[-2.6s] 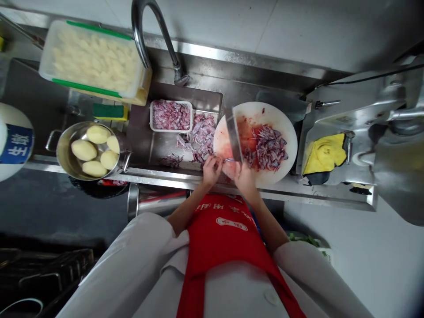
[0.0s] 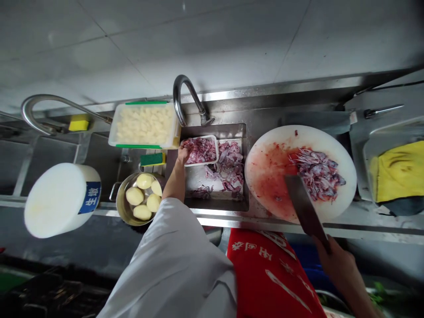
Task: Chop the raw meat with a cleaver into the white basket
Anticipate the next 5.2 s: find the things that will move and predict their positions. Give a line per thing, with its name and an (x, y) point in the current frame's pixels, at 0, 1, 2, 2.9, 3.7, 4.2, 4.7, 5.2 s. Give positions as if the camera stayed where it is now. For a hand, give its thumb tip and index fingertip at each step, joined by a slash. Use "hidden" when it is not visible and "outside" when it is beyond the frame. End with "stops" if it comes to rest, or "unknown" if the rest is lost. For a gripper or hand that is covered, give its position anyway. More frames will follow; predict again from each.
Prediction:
steel cleaver: (304, 206) (288, 207) (290, 193) (278, 176) (347, 180) (357, 199) (355, 183) (295, 190)
thin strip of raw meat: (187, 148) (185, 142) (271, 182) (270, 181) (282, 188) (273, 181) hidden hidden
left hand: (190, 140)/(189, 139) (189, 139)/(186, 138) (268, 189)/(269, 188) (273, 188)/(275, 188) (281, 188)/(278, 189) (271, 184)/(271, 183) unknown
right hand: (314, 241)/(313, 240) (301, 235)/(301, 236) (297, 217)/(296, 218) (284, 197)/(282, 196) (341, 210)/(344, 218) (349, 228)/(352, 236) (354, 215)/(356, 220) (307, 216)/(310, 221)

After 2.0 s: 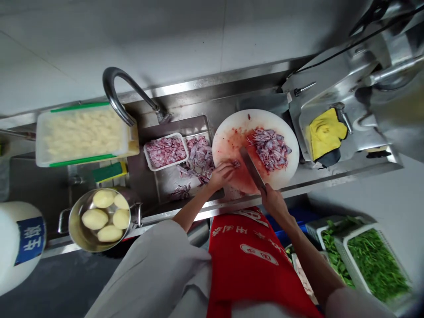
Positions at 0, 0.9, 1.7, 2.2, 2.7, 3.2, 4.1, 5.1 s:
steel cleaver: (252, 170) (240, 157) (287, 146) (297, 161) (293, 148) (256, 166) (259, 166) (261, 165)
thin strip of raw meat: (234, 164) (234, 163) (245, 167) (237, 164) hidden hidden hidden hidden
left hand: (232, 171)/(233, 170) (237, 170)/(239, 169) (244, 168)/(242, 170) (236, 166)/(236, 165) unknown
right hand: (259, 188)/(260, 190) (247, 175)/(246, 175) (287, 172)/(291, 178) (296, 184)/(299, 190) (297, 173)/(300, 177) (267, 185)/(270, 188) stops

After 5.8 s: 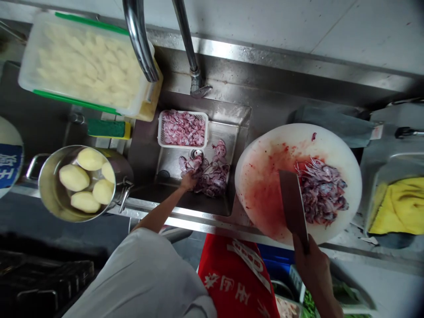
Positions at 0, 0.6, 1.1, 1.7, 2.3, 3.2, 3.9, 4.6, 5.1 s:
steel cleaver: (293, 204) (294, 199) (310, 207) (309, 209) (319, 167) (318, 171) (292, 179) (318, 167) (284, 173)
handful of raw meat: (190, 168) (202, 201) (280, 206) (292, 207) (280, 202) (278, 200) (273, 194) (277, 199) (269, 204)
left hand: (198, 180)/(197, 175) (203, 206)/(212, 186) (283, 211)/(288, 196) (301, 209)/(292, 196) (278, 208)/(274, 202) (276, 205)/(269, 199) (272, 202)/(273, 195) (273, 206)/(270, 198) (266, 209)/(265, 199)
right hand: (294, 237)/(295, 241) (302, 234)/(298, 232) (318, 241)/(311, 234) (316, 242)/(311, 232) (311, 213)/(302, 202) (319, 219)/(307, 206) (297, 219)/(292, 212) (321, 214)/(318, 206) (293, 206)/(296, 198)

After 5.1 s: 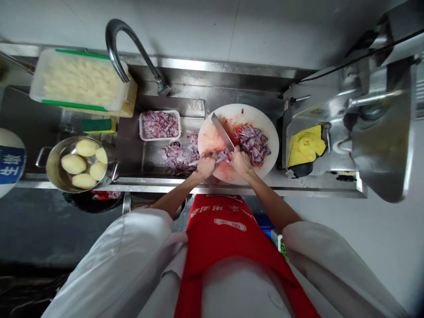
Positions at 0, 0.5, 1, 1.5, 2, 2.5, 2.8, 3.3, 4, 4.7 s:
steel cleaver: (223, 133) (236, 129) (249, 150) (236, 131) (216, 120) (226, 128) (231, 143) (242, 133) (247, 150) (224, 141)
handful of raw meat: (219, 157) (168, 162) (215, 143) (210, 155) (203, 156) (202, 158) (195, 159) (208, 159) (222, 152) (215, 156)
left hand: (217, 160)/(217, 155) (170, 168)/(168, 165) (209, 147)/(205, 139) (201, 165)/(197, 162) (195, 162)/(192, 160) (193, 167)/(189, 164) (191, 161)/(186, 157) (201, 170)/(199, 166) (219, 155)/(218, 146) (204, 164)/(205, 158)
right hand: (232, 154)/(236, 150) (242, 149)/(244, 147) (253, 164)/(254, 161) (243, 155)/(245, 153) (228, 142)/(231, 140) (233, 151)/(235, 150) (238, 162)/(240, 160) (240, 160)/(243, 160) (250, 169)/(252, 168) (231, 162)/(233, 160)

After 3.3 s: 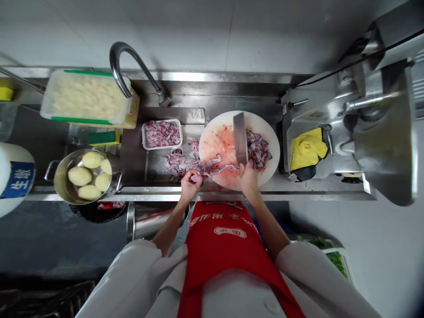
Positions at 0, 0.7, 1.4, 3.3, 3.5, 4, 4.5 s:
steel cleaver: (240, 139) (247, 155) (223, 147) hidden (244, 148) (219, 147) (221, 151)
handful of raw meat: (209, 167) (222, 158) (216, 163) (204, 159) (224, 156) (214, 164) (213, 165)
left hand: (201, 179)/(199, 174) (219, 162)/(218, 152) (205, 171)/(206, 165) (201, 165)/(202, 161) (218, 163)/(214, 154) (208, 171)/(209, 171) (208, 170)/(209, 170)
right hand: (241, 166)/(243, 165) (251, 174)/(253, 173) (232, 168)/(234, 166) unknown

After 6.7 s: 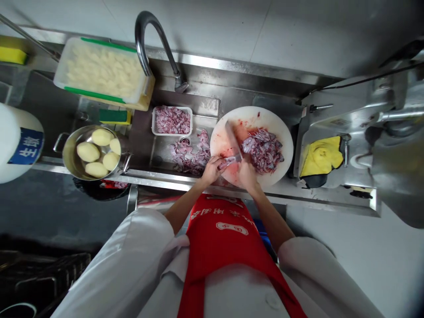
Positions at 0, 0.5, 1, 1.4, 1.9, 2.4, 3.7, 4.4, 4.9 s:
steel cleaver: (234, 141) (236, 149) (227, 146) (235, 162) (237, 154) (254, 125) (254, 138) (242, 176) (242, 157)
left hand: (226, 166)/(226, 164) (223, 167)/(223, 165) (224, 167)/(224, 165) (225, 165)/(223, 160) (227, 160)/(229, 159) (206, 163)/(207, 162) (232, 163)/(229, 158) (229, 164)/(227, 160) (226, 171)/(227, 166)
right hand: (242, 162)/(244, 161) (243, 173)/(244, 172) (236, 166)/(238, 165) (243, 183)/(244, 183) (242, 176)/(243, 176) (242, 165)/(247, 163) (252, 164)/(253, 163) (250, 197)/(249, 197) (250, 180)/(250, 180)

